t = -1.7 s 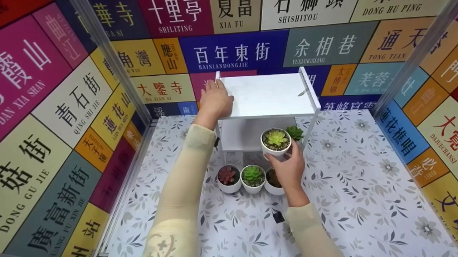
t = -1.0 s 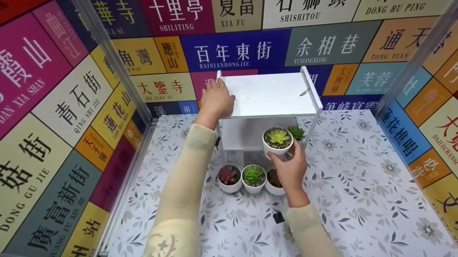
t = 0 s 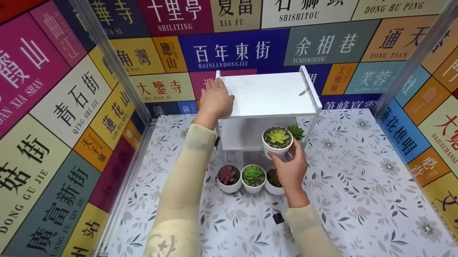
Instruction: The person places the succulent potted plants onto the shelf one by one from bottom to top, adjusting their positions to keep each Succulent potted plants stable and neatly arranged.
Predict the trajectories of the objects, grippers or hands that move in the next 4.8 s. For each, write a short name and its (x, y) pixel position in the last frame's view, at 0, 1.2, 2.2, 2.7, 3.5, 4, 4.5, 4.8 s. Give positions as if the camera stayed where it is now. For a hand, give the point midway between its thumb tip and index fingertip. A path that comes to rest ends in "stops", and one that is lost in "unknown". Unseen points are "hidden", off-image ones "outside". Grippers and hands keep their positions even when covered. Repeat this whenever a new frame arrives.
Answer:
right hand: (284, 142) (284, 140) (283, 138) (284, 144) (285, 155) (282, 160) (282, 163) (281, 165)

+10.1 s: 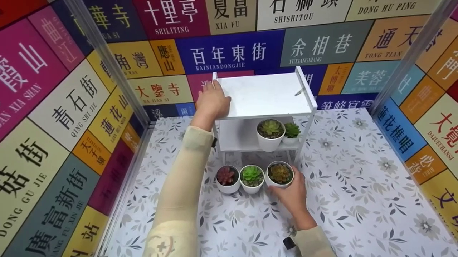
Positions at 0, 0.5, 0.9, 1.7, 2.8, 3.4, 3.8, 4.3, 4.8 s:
orange-brown succulent in white pot: (280, 176) (281, 174) (282, 173) (281, 172) (275, 171) (270, 170) (267, 169) (264, 168) (261, 167)
right hand: (285, 172) (287, 171) (288, 170) (286, 169) (280, 168) (275, 167) (273, 167) (269, 166) (266, 164)

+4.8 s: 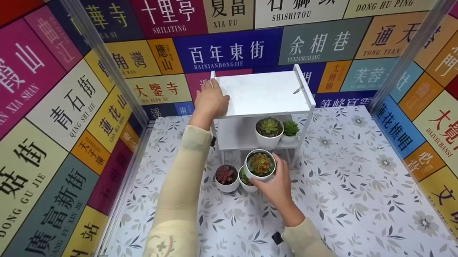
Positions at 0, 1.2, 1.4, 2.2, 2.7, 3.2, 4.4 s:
orange-brown succulent in white pot: (260, 166) (251, 154) (249, 154) (245, 151) (242, 149) (241, 148) (241, 144)
right hand: (265, 163) (255, 151) (254, 151) (249, 148) stops

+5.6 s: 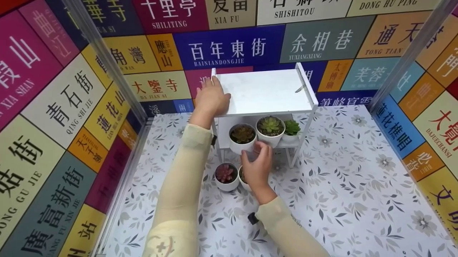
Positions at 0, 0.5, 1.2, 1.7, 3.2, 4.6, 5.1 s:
bright green succulent in white pot: (244, 178) (244, 178) (244, 178) (244, 178) (253, 175) stops
right hand: (254, 144) (251, 147) (251, 154) (253, 159) (254, 165) (254, 170) (255, 172)

